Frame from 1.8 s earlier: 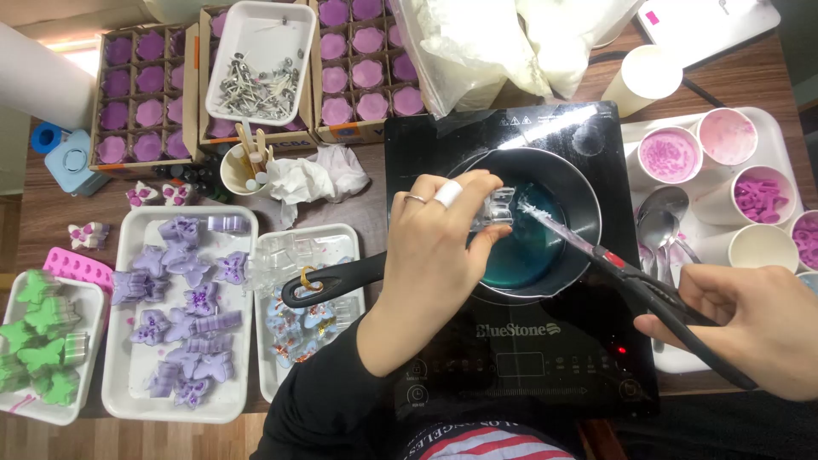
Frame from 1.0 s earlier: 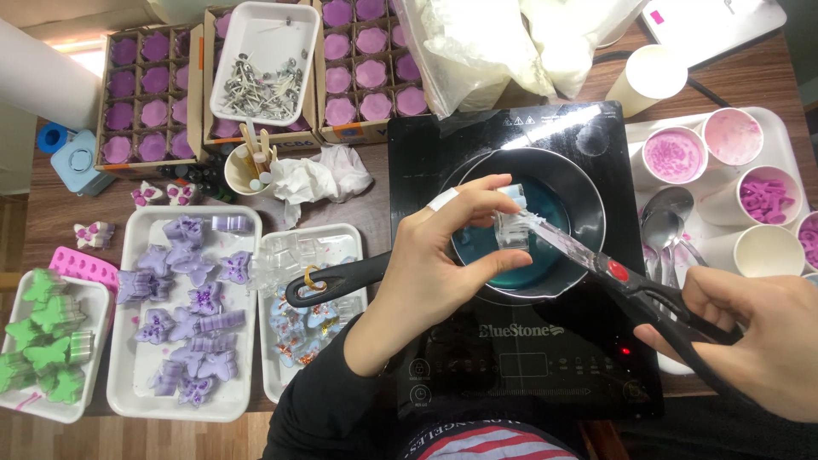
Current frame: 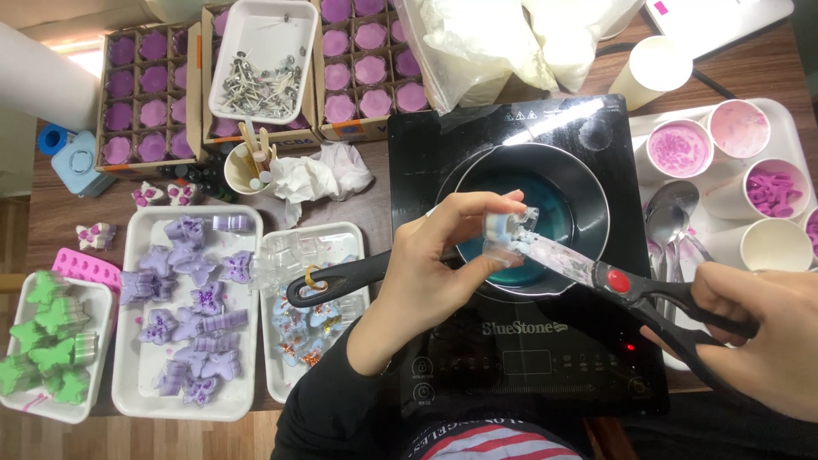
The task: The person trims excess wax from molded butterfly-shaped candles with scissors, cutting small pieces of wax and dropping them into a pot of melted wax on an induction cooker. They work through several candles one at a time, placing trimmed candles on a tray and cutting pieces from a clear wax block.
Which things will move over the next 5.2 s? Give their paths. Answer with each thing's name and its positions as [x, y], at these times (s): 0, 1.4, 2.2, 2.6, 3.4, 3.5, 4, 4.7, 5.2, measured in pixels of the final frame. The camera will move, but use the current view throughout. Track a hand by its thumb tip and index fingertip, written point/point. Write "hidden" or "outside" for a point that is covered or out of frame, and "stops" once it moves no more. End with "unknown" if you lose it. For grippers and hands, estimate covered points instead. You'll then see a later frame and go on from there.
black-handled scissors with red pivot: [626, 285] [613, 276] [614, 274] [629, 257] [629, 251] [626, 254] [626, 253] [624, 253] [619, 244]
clear butterfly mold with pale blue wax: [506, 235] [502, 225] [496, 210] [506, 210] [512, 212] [513, 212] [516, 214] [511, 219] [531, 221]
left hand: [516, 258]/[514, 205] [518, 249]/[503, 200] [503, 231]/[495, 180] [486, 208]/[503, 188] [495, 210]/[512, 190] [495, 209]/[513, 186] [493, 212]/[506, 203] [493, 222]/[518, 187] [513, 237]/[532, 191]
right hand: [659, 347]/[708, 330] [631, 330]/[686, 315] [640, 333]/[685, 320] [668, 323]/[716, 312] [669, 319]/[716, 311] [676, 321]/[713, 311] [664, 318]/[714, 310] [668, 319]/[716, 302] [661, 304]/[711, 295]

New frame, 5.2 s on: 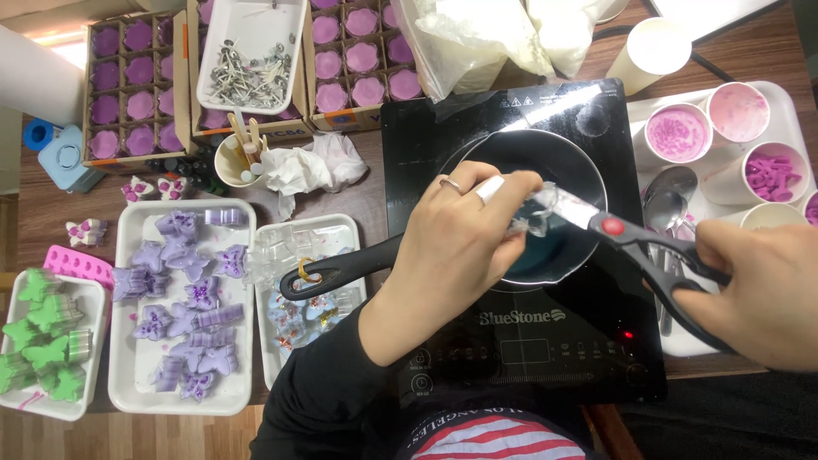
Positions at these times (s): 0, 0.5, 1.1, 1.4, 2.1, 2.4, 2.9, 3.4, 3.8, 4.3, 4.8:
black-handled scissors with red pivot: [621, 234] [618, 241] [628, 250] [629, 250] [635, 247] [641, 252] [648, 248] [645, 244] [646, 243] [645, 240] [637, 245]
clear butterfly mold with pale blue wax: [534, 212] [536, 209] [523, 187] [525, 195] [520, 197] [526, 203] [521, 211] [517, 217] stops
left hand: [515, 228]/[536, 181] [517, 224]/[533, 185] [526, 236]/[534, 183] [514, 221]/[520, 158] [508, 220]/[519, 158] [505, 225]/[525, 160] [488, 218]/[527, 172] [479, 214]/[525, 178] [474, 213]/[519, 181] stops
right hand: [664, 294]/[715, 285] [654, 310]/[714, 304] [669, 316]/[714, 302] [664, 314]/[716, 298] [661, 307]/[713, 292] [660, 314]/[704, 298] [677, 313]/[700, 286] [666, 306]/[703, 283] [677, 306]/[715, 285] [677, 305]/[718, 281] [661, 309]/[706, 289]

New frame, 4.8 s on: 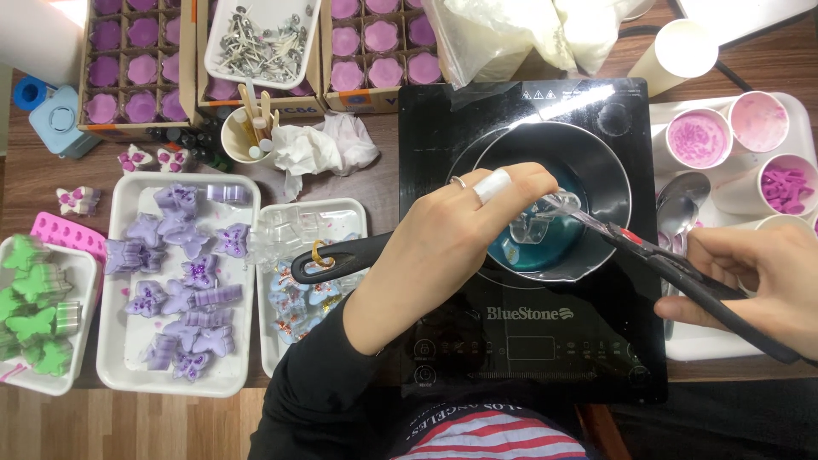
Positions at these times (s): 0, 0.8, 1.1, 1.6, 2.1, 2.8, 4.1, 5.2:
black-handled scissors with red pivot: [644, 249] [647, 248] [642, 245] [646, 236] [638, 220] [627, 239] [636, 237] [540, 226]
clear butterfly mold with pale blue wax: [541, 215] [529, 211] [531, 212] [531, 207] [538, 210] [541, 200] [520, 209] [475, 219]
left hand: [497, 206]/[546, 179] [494, 207]/[532, 177] [497, 211]/[531, 182] [478, 218]/[535, 167] [519, 234]/[541, 181] [522, 221]/[543, 158] [527, 232]/[518, 177] [494, 245]/[449, 170]
right hand: [664, 313]/[710, 296] [661, 313]/[710, 291] [657, 311]/[709, 292] [666, 304]/[720, 289] [659, 290]/[728, 281] [656, 308]/[727, 293] [646, 309]/[674, 302] [511, 292]/[511, 283]

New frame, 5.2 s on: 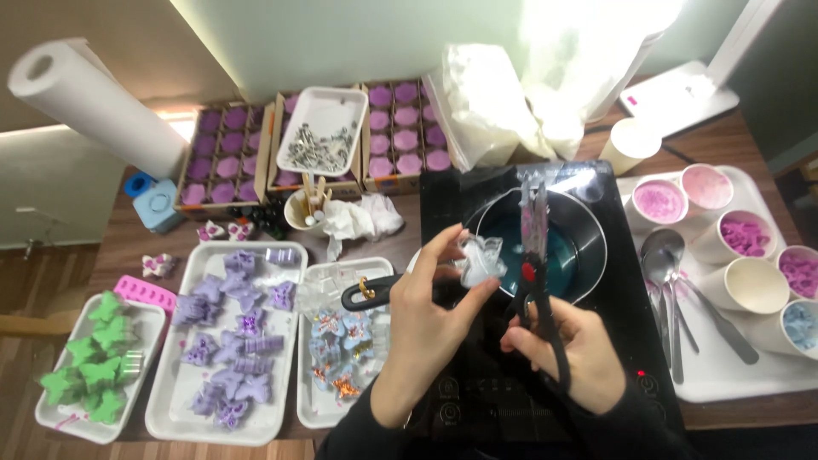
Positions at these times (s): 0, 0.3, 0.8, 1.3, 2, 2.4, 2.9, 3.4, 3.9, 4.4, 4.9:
black-handled scissors with red pivot: [533, 279] [488, 298] [435, 325] [414, 348] [416, 353] [413, 353] [387, 372] [442, 337] [601, 279] [600, 286] [608, 282]
clear butterfly mold with pale blue wax: [479, 259] [432, 293] [320, 368] [363, 375] [358, 371] [358, 371] [358, 371] hidden hidden hidden hidden
blue butterfly candle with orange glitter: [345, 383] [345, 383] [345, 383] [345, 383] [345, 383] [333, 379] [340, 383] [368, 365] [485, 273] [513, 218] [524, 228]
left hand: [495, 281]/[459, 225] [449, 317]/[407, 262] [335, 379]/[299, 338] [384, 391]/[346, 358] [348, 398]/[320, 362] [349, 392]/[329, 356] [351, 395]/[326, 369] [377, 388]/[357, 347] [500, 300]/[464, 263] [514, 239]/[517, 178] [508, 248]/[533, 188]
right hand: [514, 334]/[514, 329] [465, 352]/[463, 337] [404, 372]/[408, 353] [390, 395]/[395, 371] [397, 400]/[404, 372] [396, 397]/[402, 373] [380, 402]/[392, 377] [442, 366]/[459, 340] [604, 310]/[627, 284] [647, 317]/[658, 291] [647, 306]/[683, 290]

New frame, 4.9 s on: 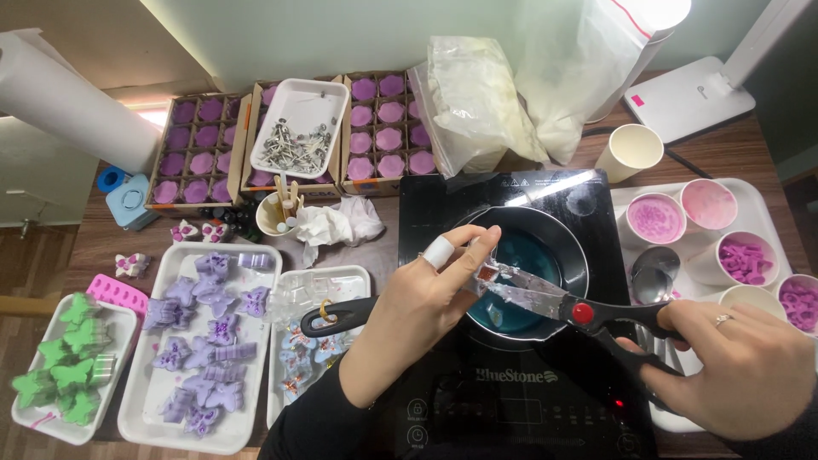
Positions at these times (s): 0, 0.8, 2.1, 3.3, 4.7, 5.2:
blue butterfly candle with orange glitter: [484, 273] [486, 282] [495, 279] [492, 273] [502, 285] [506, 278]
left hand: [471, 288]/[496, 229] [482, 286]/[506, 241] [483, 292]/[508, 251] [505, 298]/[507, 251] [495, 285]/[513, 260] [493, 268]/[515, 250]
right hand: [628, 346]/[668, 332] [641, 340]/[692, 340] [653, 353]/[680, 343] [640, 346]/[676, 342] [626, 323]/[662, 329] [625, 324]/[656, 322]

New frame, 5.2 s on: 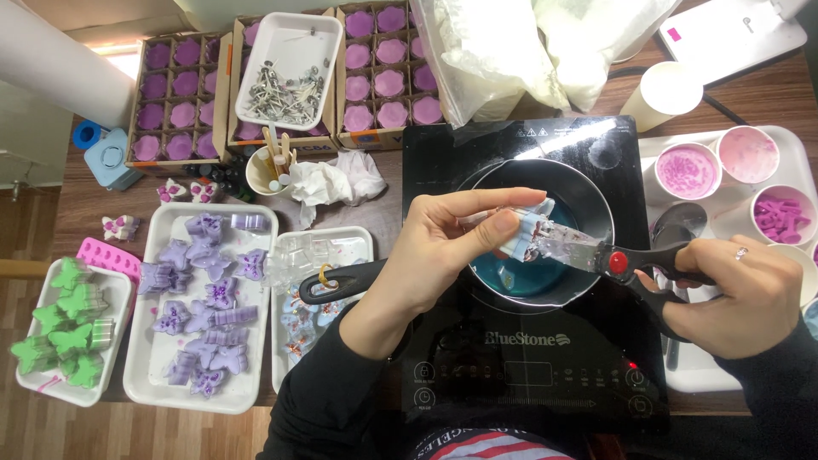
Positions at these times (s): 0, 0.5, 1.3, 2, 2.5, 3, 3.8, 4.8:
black-handled scissors with red pivot: [621, 263] [622, 262] [634, 264] [622, 257] [627, 260] [631, 262] [640, 265] [645, 265]
blue butterfly candle with orange glitter: [527, 231] [528, 228] [515, 216] [514, 215] [514, 216] [522, 223] [512, 212] [516, 211]
left hand: [513, 220]/[537, 199] [510, 212]/[538, 196] [513, 218]/[520, 183] [524, 234]/[531, 205] [524, 241]/[529, 217] [525, 240]/[531, 193] [522, 234]/[503, 174] [527, 229]/[511, 180]
right hand: [649, 277]/[684, 274] [648, 283]/[679, 273] [656, 278]/[702, 287] [667, 277]/[705, 276] [677, 284]/[723, 280] [675, 293]/[719, 287] [705, 287]/[737, 283] [696, 286]/[751, 303]

